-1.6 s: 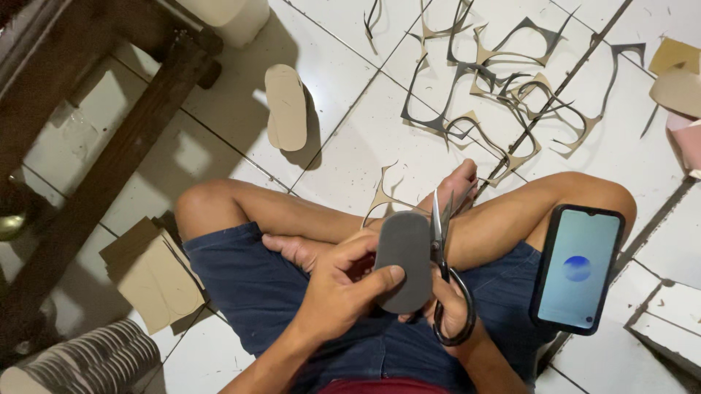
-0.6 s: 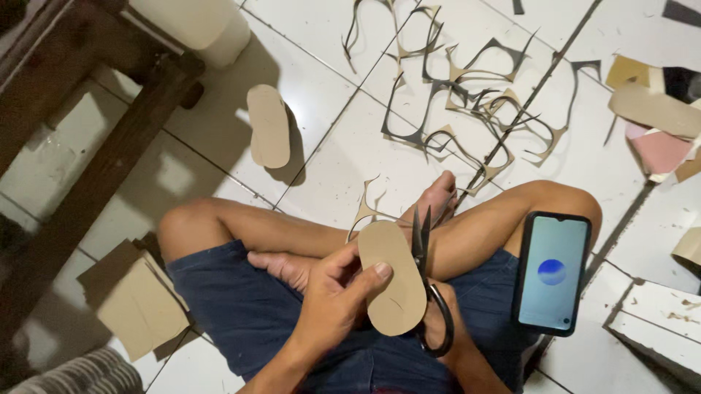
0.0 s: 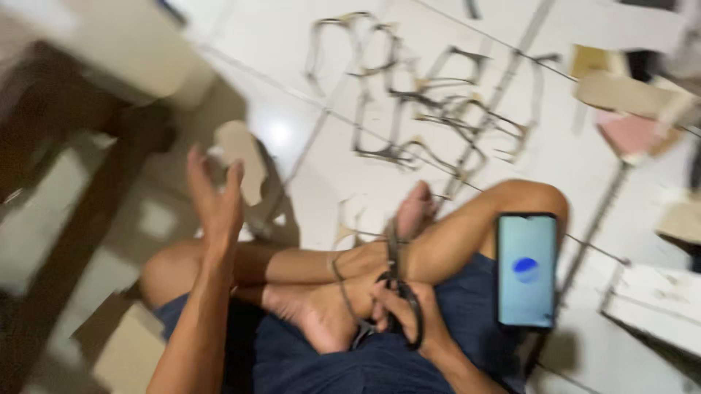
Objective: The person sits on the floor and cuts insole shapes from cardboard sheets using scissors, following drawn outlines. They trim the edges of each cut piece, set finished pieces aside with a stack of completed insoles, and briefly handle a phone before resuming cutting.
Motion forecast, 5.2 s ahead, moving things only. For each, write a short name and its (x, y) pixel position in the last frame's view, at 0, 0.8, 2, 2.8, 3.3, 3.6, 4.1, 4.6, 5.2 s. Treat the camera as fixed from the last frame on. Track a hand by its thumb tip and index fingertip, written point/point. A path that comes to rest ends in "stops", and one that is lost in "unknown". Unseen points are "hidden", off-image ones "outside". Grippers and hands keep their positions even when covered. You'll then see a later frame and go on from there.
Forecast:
black-handled scissors: (394, 285) (397, 286) (352, 271) (366, 299) (361, 297) (370, 300) (344, 308) (252, 349) (265, 319)
black smartphone: (526, 270) (526, 270) (526, 270) (540, 296) (540, 300) (538, 297) (571, 238) outside outside
left hand: (239, 163)/(202, 144) (350, 77)/(321, 22) (341, 255)/(358, 262) (358, 281)/(373, 292) (357, 277)/(370, 290) (365, 281)/(378, 292) (333, 289)/(353, 296) (244, 333)/(257, 335) (244, 301)/(264, 299)
right hand: (379, 289)/(374, 298) (379, 300)/(378, 283) (435, 292)/(464, 259) (478, 309)/(572, 277) (493, 320)/(605, 291) (494, 324)/(590, 291) (596, 248)/(556, 228) outside/(77, 254) outside

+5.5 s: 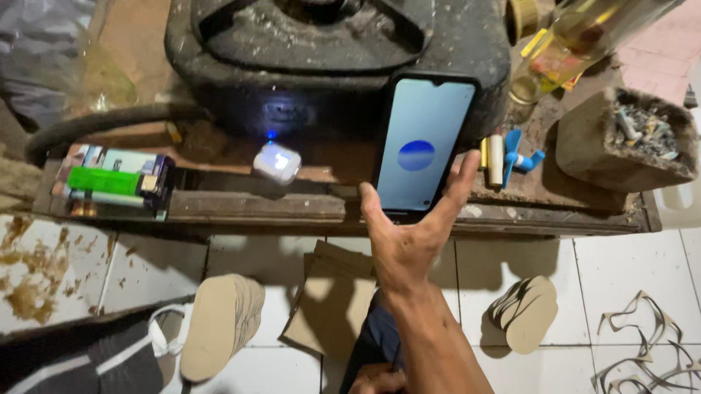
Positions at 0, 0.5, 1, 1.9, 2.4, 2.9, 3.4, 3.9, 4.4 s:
black-handled scissors: hidden hidden hidden (451, 385) outside outside outside outside outside
black smartphone: (421, 148) (416, 151) (408, 163) stops
cardboard sheet with drawn outlines: (329, 306) (329, 306) (329, 306) (329, 306) (328, 302) outside outside outside outside
left hand: (395, 354)/(404, 370) (397, 353)/(407, 365) (398, 354)/(410, 362) (392, 329)/(379, 302) (344, 303)/(323, 264) outside/(443, 342) (467, 390)/outside outside outside
right hand: (366, 190)/(471, 156) (364, 194)/(468, 164) (368, 223)/(477, 188) outside/(421, 378) outside outside outside outside outside

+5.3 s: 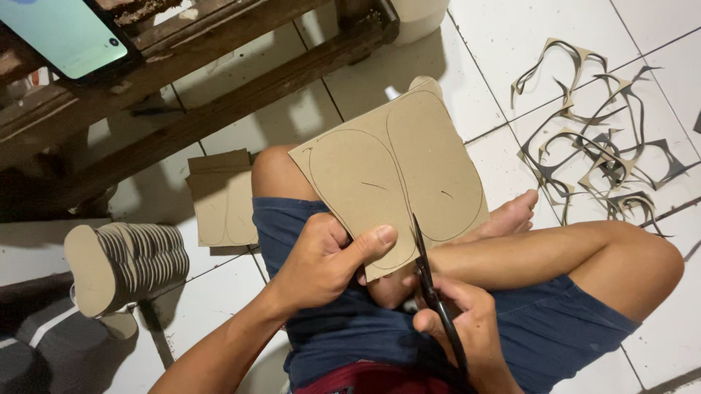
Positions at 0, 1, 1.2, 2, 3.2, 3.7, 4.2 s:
black-handled scissors: (430, 290) (442, 313) (444, 315) (451, 313) (457, 256) (431, 220) (406, 185)
cardboard sheet with drawn outlines: (392, 181) (403, 228) (404, 228) (401, 244) (404, 228) (383, 172) (337, 176)
left hand: (386, 234)/(392, 253) (388, 252)/(398, 282) (384, 244)/(396, 265) (372, 236)/(385, 245) (344, 210)/(364, 224) (327, 189)/(348, 202) (326, 186)/(340, 173)
right hand: (415, 321)/(410, 288) (412, 315)/(417, 301) (420, 319)/(424, 310) (418, 312)/(415, 284) (446, 264)/(446, 238) unknown

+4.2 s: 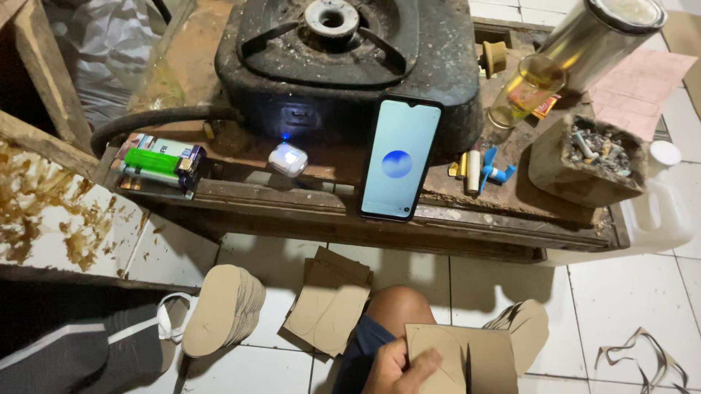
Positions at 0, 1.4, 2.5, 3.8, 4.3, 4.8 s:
black-handled scissors: (468, 372) outside outside outside outside outside
cardboard sheet with drawn outlines: (460, 361) outside outside hidden hidden hidden
left hand: (433, 352)/(443, 344) (447, 379)/outside outside outside outside outside
right hand: outside/(449, 374) outside outside outside outside outside

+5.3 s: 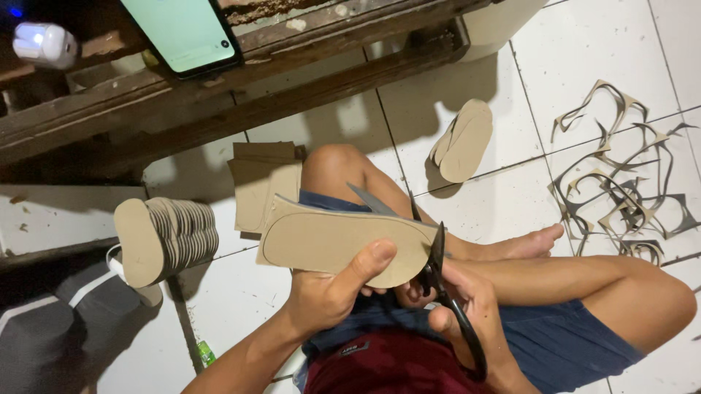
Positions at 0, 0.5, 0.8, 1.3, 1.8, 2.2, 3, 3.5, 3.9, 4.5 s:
black-handled scissors: (436, 278) (432, 290) (429, 290) (429, 295) (435, 303) (447, 311) (438, 289) (439, 317) (435, 314) (426, 306)
tan insole with grey back: (348, 244) (342, 231) (346, 217) (359, 228) (376, 248) (390, 269) (406, 302) (398, 325) (386, 331) (357, 335)
left hand: (380, 248)/(389, 251) (378, 249)/(381, 247) (351, 218)/(358, 232) (360, 229)/(369, 237) (379, 246)/(386, 257) (390, 265)/(400, 278) (387, 262)/(401, 254) (391, 277)/(397, 280) (389, 282)/(401, 283) (385, 285)/(400, 290)
right hand: (441, 320)/(413, 285) (436, 331)/(411, 297) (426, 330)/(409, 300) (419, 343)/(412, 312) (413, 329)/(420, 314) (414, 318)/(417, 294) (428, 310)/(421, 290) (415, 303)/(403, 290) (407, 320)/(403, 298) (406, 335)/(397, 302)

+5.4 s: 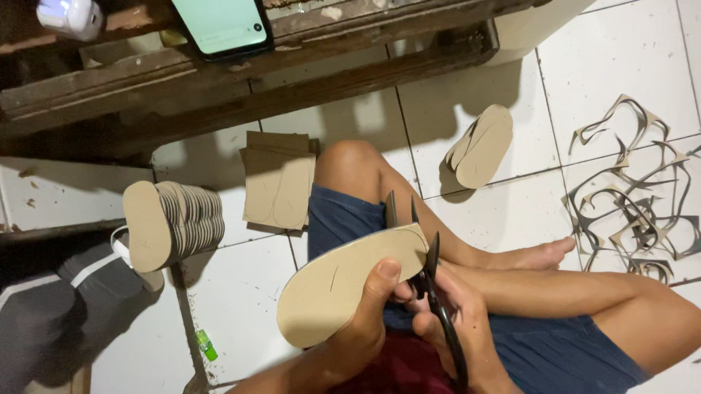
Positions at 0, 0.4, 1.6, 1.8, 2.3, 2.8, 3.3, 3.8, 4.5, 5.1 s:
black-handled scissors: (432, 289) (430, 292) (431, 307) (430, 307) (424, 308) (442, 283) (476, 276) (558, 236) (472, 234) (468, 250)
tan insole with grey back: (350, 285) (345, 278) (340, 252) (339, 242) (335, 235) (379, 283) (406, 258) (554, 187) (487, 149) (487, 149)
left hand: (388, 261)/(405, 271) (385, 263)/(404, 274) (382, 270)/(385, 276) (378, 268)/(381, 275) (365, 263)/(361, 274) (368, 262)/(353, 218) (399, 275)/(408, 257) (372, 259)/(402, 237) (402, 231)/(405, 221) (375, 191)/(381, 173)
right hand: (422, 321)/(404, 285) (426, 329)/(405, 295) (433, 347)/(403, 306) (434, 349)/(402, 303) (409, 349)/(417, 328) (410, 312)/(401, 291) (451, 295)/(431, 278) (534, 210)/(528, 216) (437, 233)/(429, 226) (454, 260)/(433, 266)

